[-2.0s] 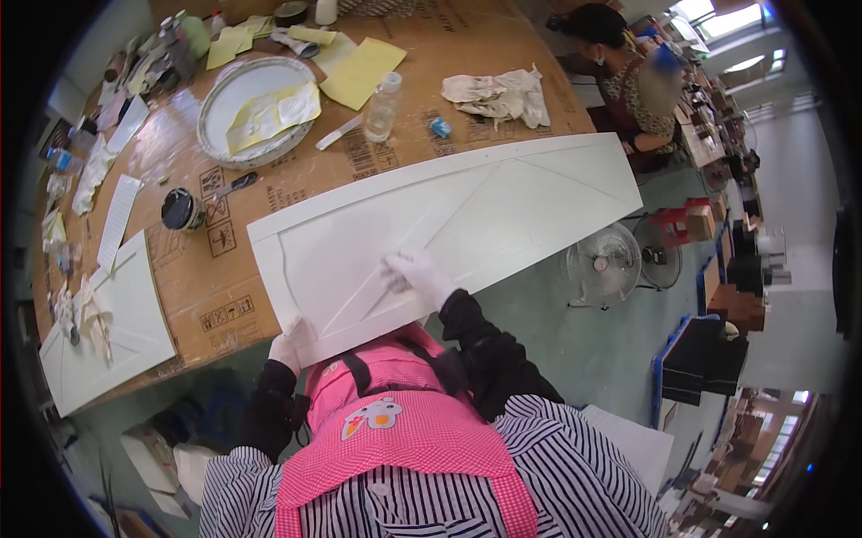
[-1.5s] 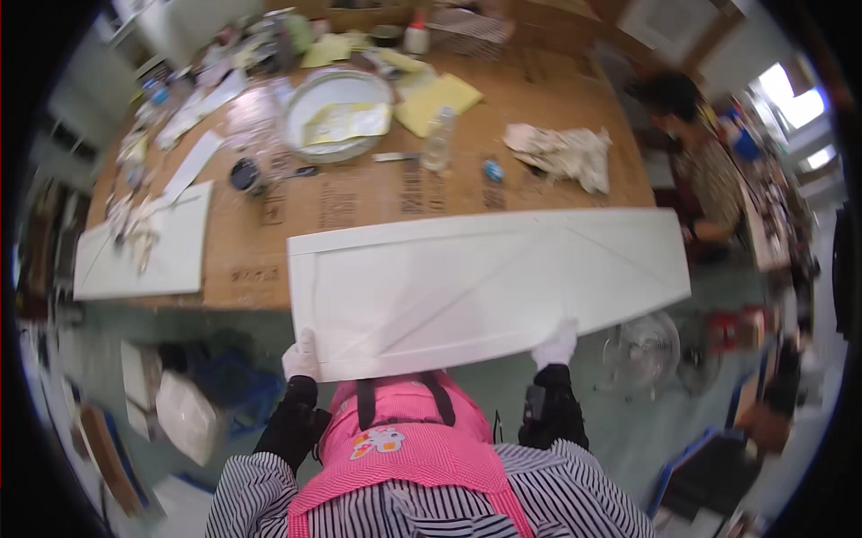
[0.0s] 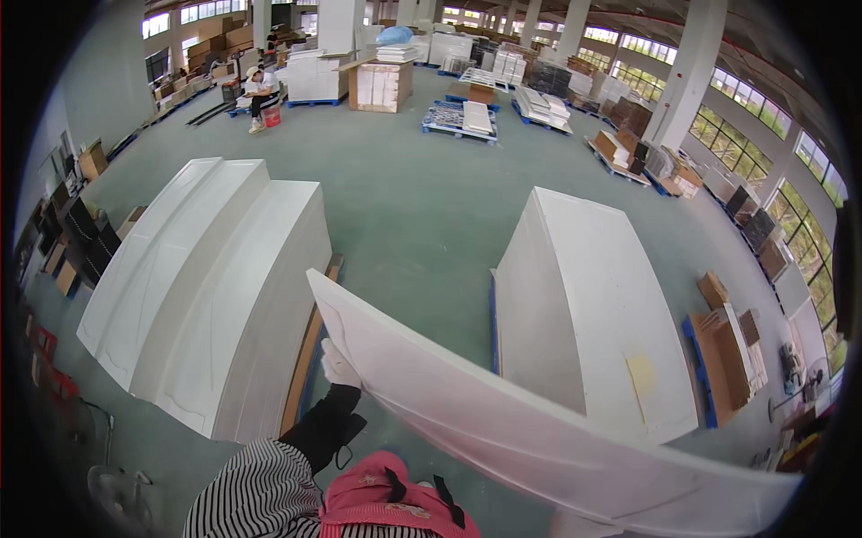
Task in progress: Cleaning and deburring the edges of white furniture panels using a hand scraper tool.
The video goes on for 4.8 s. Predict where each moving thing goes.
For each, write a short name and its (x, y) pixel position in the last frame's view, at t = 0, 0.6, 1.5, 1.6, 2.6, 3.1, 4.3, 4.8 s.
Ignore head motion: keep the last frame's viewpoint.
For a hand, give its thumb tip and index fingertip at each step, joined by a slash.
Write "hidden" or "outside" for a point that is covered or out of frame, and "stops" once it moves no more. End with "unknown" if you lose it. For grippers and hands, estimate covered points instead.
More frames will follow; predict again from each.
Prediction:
long white panel with diagonal braces: (519, 433) (525, 209) (503, 125) (512, 121) (506, 96) (495, 90) (482, 110) (481, 113)
left hand: (327, 340)/(349, 336) (358, 235)/(361, 253) (426, 123)/(423, 134) (444, 114)/(439, 124) (476, 97)/(475, 102) (491, 96)/(491, 101) (489, 128)/(491, 134) (510, 129)/(513, 133)
right hand: (604, 488)/(622, 461) (569, 226)/(558, 226) (519, 134)/(515, 136) (526, 126)/(523, 130) (514, 103)/(511, 104) (503, 105)/(500, 104) (523, 117)/(526, 120) (509, 112)/(510, 114)

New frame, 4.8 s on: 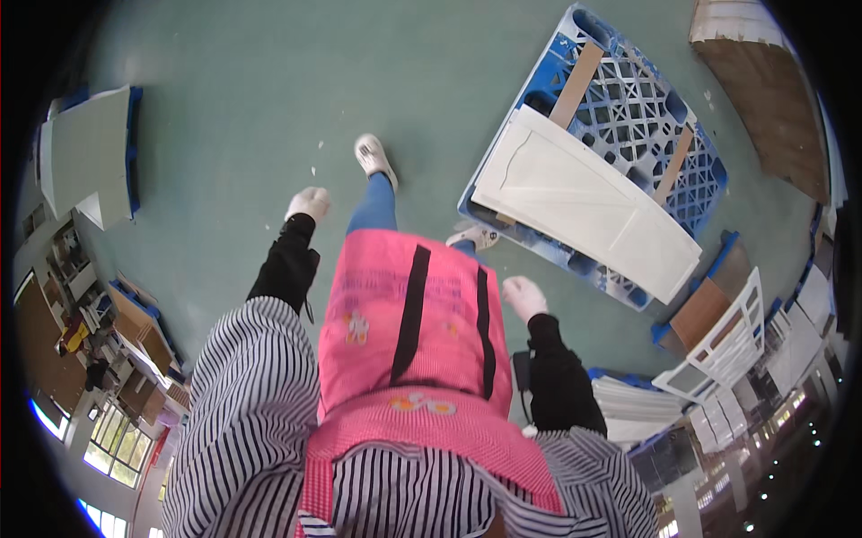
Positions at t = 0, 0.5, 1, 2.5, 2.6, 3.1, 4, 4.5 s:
left hand: (326, 191)/(327, 201) (212, 113)/(220, 115) (157, 179)/(165, 183) (93, 84)/(96, 88) (84, 78)/(85, 81) unknown
right hand: (506, 283)/(507, 285) (371, 146)/(387, 152) outside unknown

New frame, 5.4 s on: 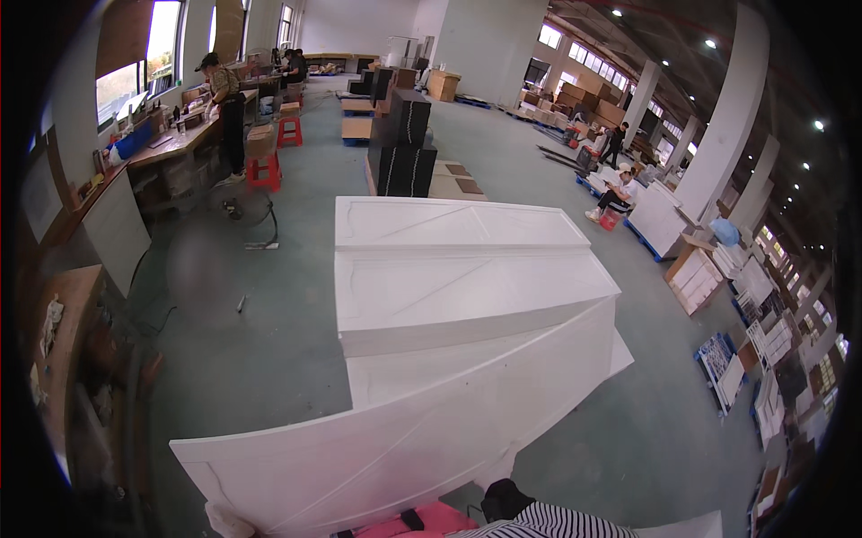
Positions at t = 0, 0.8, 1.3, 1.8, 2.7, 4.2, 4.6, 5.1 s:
long white panel with diagonal braces: (451, 430) (187, 376) (107, 353) (96, 341) (95, 341) (70, 385) (61, 400) (61, 400)
left hand: (226, 498)/(218, 495) (128, 515)/(138, 519) unknown
right hand: (517, 442)/(486, 432) (223, 340)/(215, 347) (117, 313)/(113, 324) (104, 373)/(105, 373) (80, 367)/(87, 378) unknown

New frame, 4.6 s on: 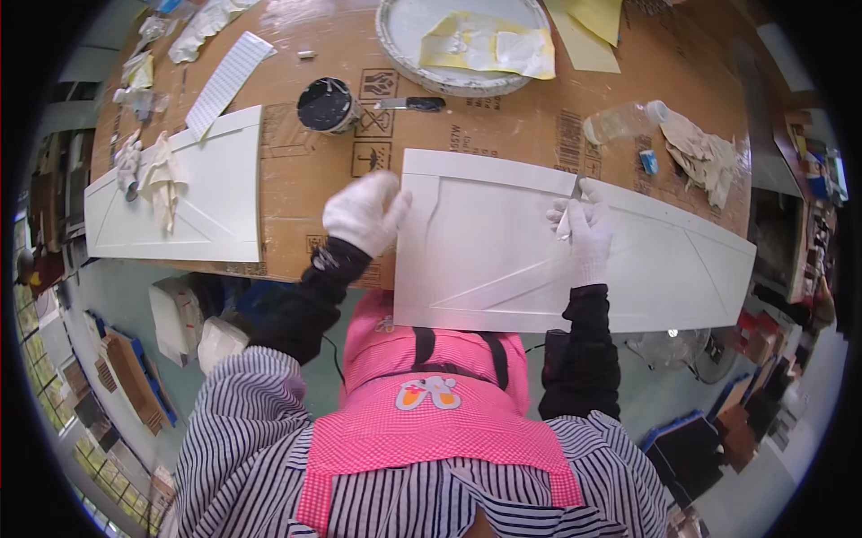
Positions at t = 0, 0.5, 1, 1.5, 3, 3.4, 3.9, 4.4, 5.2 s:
thin metal scraper blade: (575, 192) (557, 191) (555, 200) (558, 200) (557, 200) (559, 201) (560, 200) (555, 200) (664, 213)
left hand: (410, 200)/(391, 191) (416, 172)/(415, 129) unknown
right hand: (571, 198)/(568, 190) (552, 203)/(563, 188) (558, 211)/(564, 200) (557, 213)/(564, 198) (556, 212)/(561, 198) (556, 213)/(562, 200) (559, 212)/(564, 198) (557, 212)/(561, 199) (657, 208)/(664, 204)

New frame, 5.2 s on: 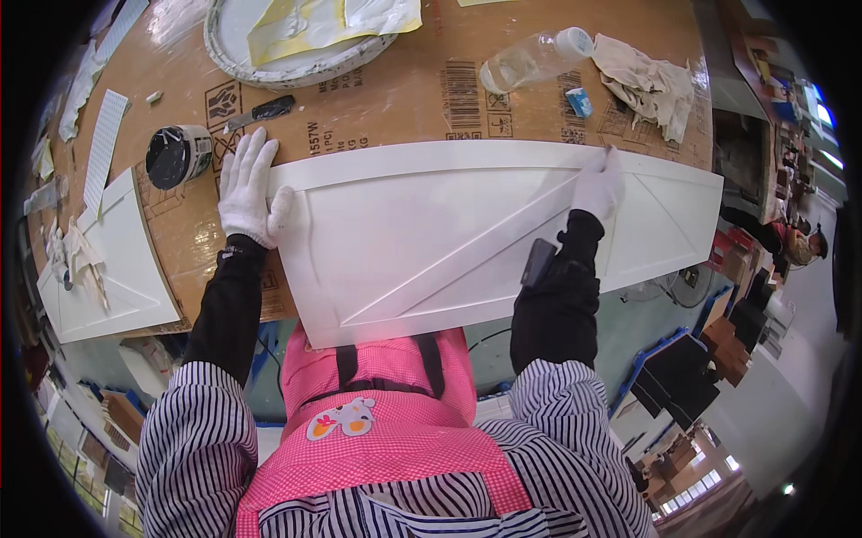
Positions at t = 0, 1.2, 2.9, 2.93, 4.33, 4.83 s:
thin metal scraper blade: (605, 157) (598, 169) (584, 168) (586, 168) (597, 169) (593, 177)
right hand: (595, 152)/(604, 145) (603, 181)/(609, 168) (597, 177)/(601, 166) (595, 177)/(599, 167) (594, 178)/(599, 162) (586, 192)/(593, 167)

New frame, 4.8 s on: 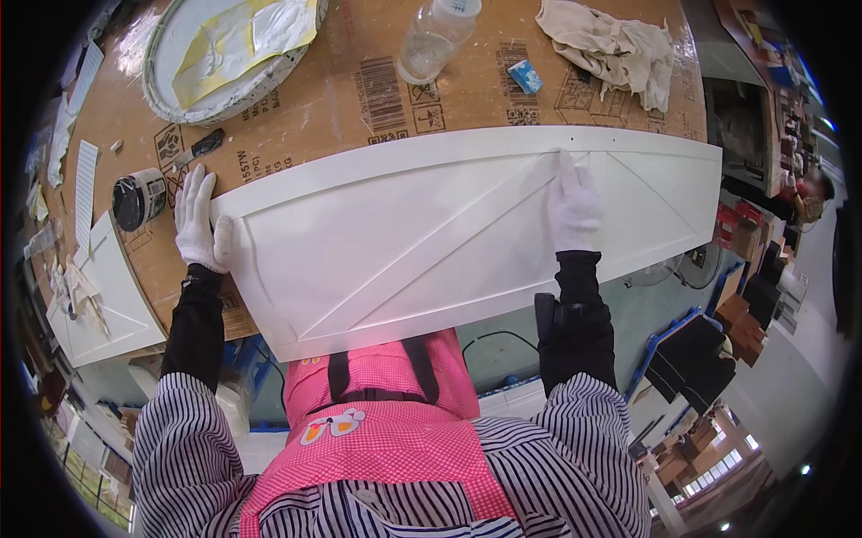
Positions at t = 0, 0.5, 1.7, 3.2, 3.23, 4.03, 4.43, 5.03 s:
thin metal scraper blade: (563, 160) (564, 159) (562, 156) (547, 135) (542, 136) (396, 151) (355, 139) (277, 166)
left hand: (225, 215)/(210, 173) (225, 214)/(209, 173) (226, 213)/(210, 173) (222, 221)/(205, 181) (222, 220)/(205, 181) (228, 212)/(213, 173) (227, 206)/(217, 172) (232, 200)/(221, 168)
right hand: (557, 178)/(561, 149) (560, 177)/(564, 147) (562, 174)/(563, 147) (546, 152)/(550, 130) (554, 148)/(558, 128) (407, 178)/(403, 150) (365, 164)/(355, 132) (302, 183)/(293, 151)

